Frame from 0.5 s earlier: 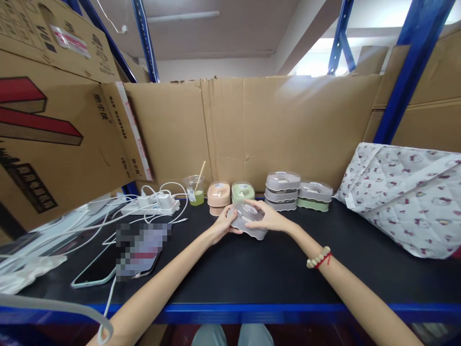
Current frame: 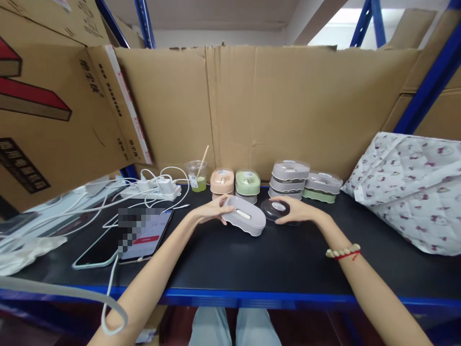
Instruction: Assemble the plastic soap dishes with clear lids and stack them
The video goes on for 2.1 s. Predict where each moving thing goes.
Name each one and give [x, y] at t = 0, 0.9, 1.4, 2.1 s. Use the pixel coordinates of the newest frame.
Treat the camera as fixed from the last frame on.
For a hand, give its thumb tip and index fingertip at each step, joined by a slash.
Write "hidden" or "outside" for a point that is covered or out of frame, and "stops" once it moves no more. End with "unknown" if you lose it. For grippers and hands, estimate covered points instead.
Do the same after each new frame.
clear plastic soap dish lid: [279, 210] [293, 213] stops
lavender slotted soap dish shell: [243, 215] [247, 212] [254, 214] [257, 215]
cream soap dish tray: [243, 215] [230, 224] [215, 220] [218, 214]
left hand: [238, 209]/[237, 202] [216, 237]/[233, 206] [207, 237]/[206, 205] [220, 231]/[220, 205]
right hand: [275, 224]/[266, 202] [248, 227]/[244, 207] [265, 229]/[254, 219] [274, 203]/[274, 199]

